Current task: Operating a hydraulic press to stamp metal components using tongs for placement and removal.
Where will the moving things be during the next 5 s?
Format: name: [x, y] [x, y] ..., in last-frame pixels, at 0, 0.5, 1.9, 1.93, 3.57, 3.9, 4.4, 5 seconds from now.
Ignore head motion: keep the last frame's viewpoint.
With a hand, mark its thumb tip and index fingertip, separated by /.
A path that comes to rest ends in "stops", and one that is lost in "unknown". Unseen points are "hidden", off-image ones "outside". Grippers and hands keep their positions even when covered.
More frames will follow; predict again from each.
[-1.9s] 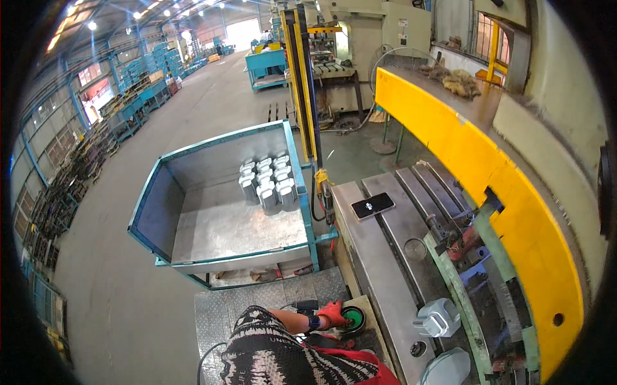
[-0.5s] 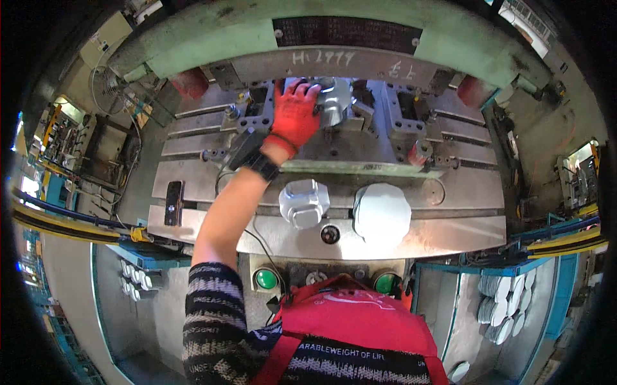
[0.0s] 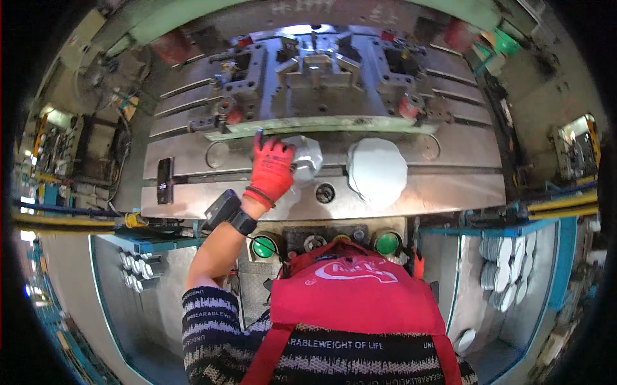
metal suction tongs: [415, 245] [428, 218] [346, 106] [347, 104] hidden hidden hidden hidden
silver sheet metal workpiece: [378, 170] [378, 170] [323, 59] stops
left hand: [290, 170]/[292, 149] [365, 232]/[379, 202] [314, 218]/[311, 194] [312, 217]/[309, 194] [266, 252]/[255, 241] [266, 251]/[255, 242] [266, 251]/[250, 243] [259, 113]/[251, 94]
right hand: [408, 252]/[402, 249] [427, 240]/[419, 229] [353, 121]/[340, 117] [352, 118]/[339, 114] [389, 248]/[398, 244] [390, 246]/[399, 245] [391, 244]/[399, 243] [391, 250]/[403, 245]

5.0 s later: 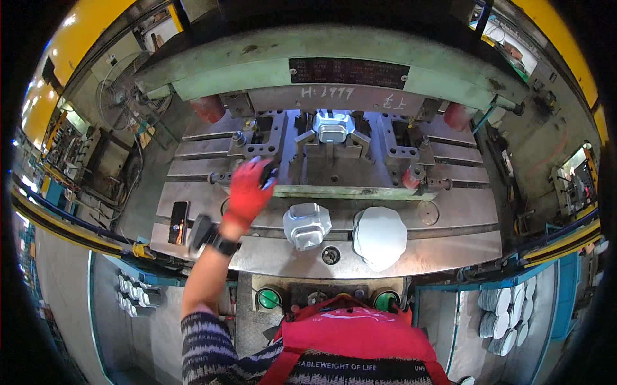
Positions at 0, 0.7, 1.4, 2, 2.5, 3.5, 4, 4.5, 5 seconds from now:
metal suction tongs: hidden hidden [417, 300] [441, 292] [404, 274] [357, 189] [355, 166] [397, 216] [424, 239]
silver sheet metal workpiece: [333, 126] [334, 129] [308, 223] [312, 226] [304, 226] stops
silver sheet metal workpiece: [381, 237] [381, 237] [381, 237] [381, 237] [381, 237] [334, 138] [328, 126] stops
left hand: [275, 180]/[269, 161] [323, 129]/[323, 110] [300, 229]/[300, 211] [300, 231]/[305, 216] [361, 292]/[373, 265] [329, 283]/[330, 258] [323, 284]/[323, 260] [283, 278]/[278, 259] [262, 307]/[254, 298]
right hand: [389, 308]/[401, 303] [395, 310]/[405, 305] [411, 307]/[410, 305] [432, 303]/[435, 293] [406, 295]/[398, 286] [368, 212]/[357, 206] [363, 184]/[353, 171] [399, 239]/[391, 227] [394, 306]/[401, 303]

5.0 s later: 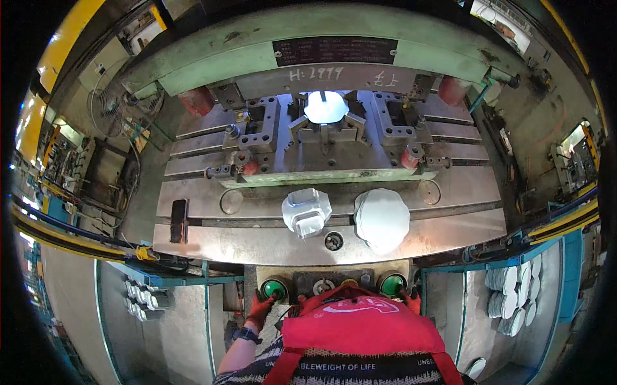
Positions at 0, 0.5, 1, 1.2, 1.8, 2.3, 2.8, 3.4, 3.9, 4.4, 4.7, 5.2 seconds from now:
metal suction tongs: [432, 219] [457, 241] [349, 140] [350, 144] [359, 138] [355, 141] [440, 223] hidden hidden hidden hidden hidden
silver sheet metal workpiece: [326, 108] [326, 108] [330, 107] [330, 108] [334, 105] [330, 109] [329, 109] [329, 109] [329, 109] [329, 109] [329, 109] [339, 112]
left hand: [270, 297]/[262, 288] [275, 296]/[261, 288] [277, 295]/[263, 290] [279, 294]/[264, 291] [279, 294]/[264, 290] [277, 296]/[264, 292] [277, 293]/[264, 289] [278, 294]/[264, 287] [277, 292]/[262, 286] [276, 288]/[261, 283] [248, 249]/[238, 246] [333, 116]/[330, 101]
right hand: [403, 290]/[410, 287] [445, 272]/[447, 250] [357, 155]/[346, 152] [359, 162]/[351, 153] [371, 155]/[366, 155] [367, 151]/[358, 155] [426, 246]/[431, 227] [399, 288]/[406, 282] [397, 287]/[405, 282] [399, 287]/[409, 280] [398, 288]/[405, 282] [398, 292]/[404, 287]

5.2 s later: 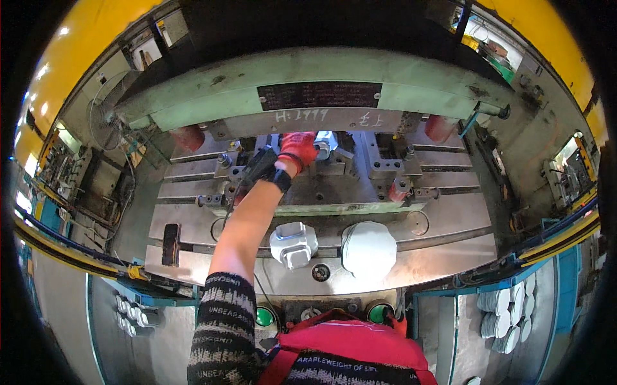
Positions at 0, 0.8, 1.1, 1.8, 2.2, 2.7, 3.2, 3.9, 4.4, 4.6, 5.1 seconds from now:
metal suction tongs: hidden hidden [435, 307] [385, 298] [385, 298] [380, 298] [381, 297] [383, 301] [393, 291] [393, 296] [387, 300]
silver sheet metal workpiece: [323, 143] [297, 240] [299, 237] [293, 242] stops
left hand: [317, 148]/[315, 133] [284, 245]/[286, 226] [288, 247]/[292, 226] [336, 295]/[348, 269] [337, 294]/[348, 272] [367, 304]/[381, 273] [369, 303]/[369, 293] [370, 293]/[380, 272] [370, 303]/[378, 281] [368, 308]/[377, 287] [365, 304]/[367, 278]
right hand: [386, 315]/[392, 311] [399, 319]/[400, 310] [433, 311]/[428, 306] [389, 313]/[382, 307] [396, 311]/[382, 309] [385, 316]/[378, 310] [385, 312]/[377, 310] [386, 315]/[378, 310] [400, 314]/[392, 305] [398, 315]/[390, 308] [392, 320]/[385, 309]

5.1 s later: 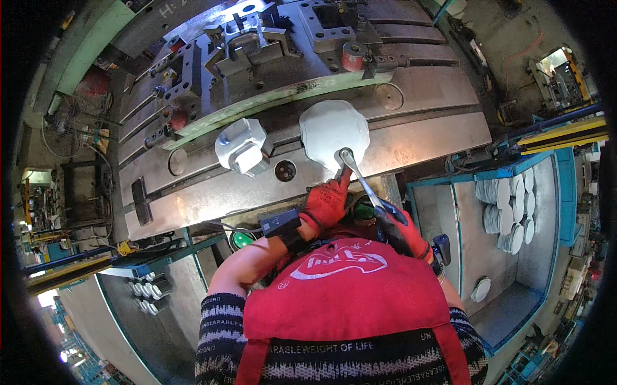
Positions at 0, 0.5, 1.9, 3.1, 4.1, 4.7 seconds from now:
metal suction tongs: [370, 193] [365, 187] [297, 54] [297, 48] [427, 181] hidden
silver sheet metal workpiece: [335, 135] [334, 134] [251, 36] stops
left hand: [348, 201]/[343, 171] [353, 193]/[350, 171] [281, 205]/[273, 183] [291, 208]/[280, 185] [202, 248]/[195, 246] [253, 242]/[242, 238]
right hand: [380, 217]/[371, 205] [372, 206]/[362, 198] [326, 66]/[316, 75] [322, 54]/[311, 55] [415, 188]/[416, 181] [374, 211]/[386, 203]

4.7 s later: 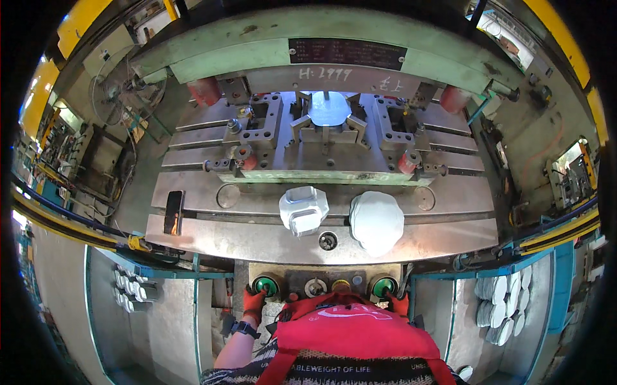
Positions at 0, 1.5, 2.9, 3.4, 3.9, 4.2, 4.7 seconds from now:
metal suction tongs: hidden hidden [425, 263] [385, 274] [401, 247] [383, 180] [363, 142]
silver sheet metal workpiece: [329, 109] [330, 113] [303, 208] stops
silver sheet metal workpiece: [377, 221] [377, 221] [377, 221] [377, 221] [377, 189] [346, 131] [329, 112]
left hand: [265, 291]/[255, 284] [318, 121]/[319, 102] [340, 260]/[352, 235] [349, 261]/[352, 234] [341, 264]/[346, 238] [330, 264]/[334, 239] [322, 265]/[322, 239]
right hand: [385, 292]/[396, 287] [383, 299]/[388, 295] [424, 282]/[417, 272] [387, 292]/[386, 281] [412, 269]/[398, 261] [404, 208]/[397, 214] [387, 159]/[375, 154]

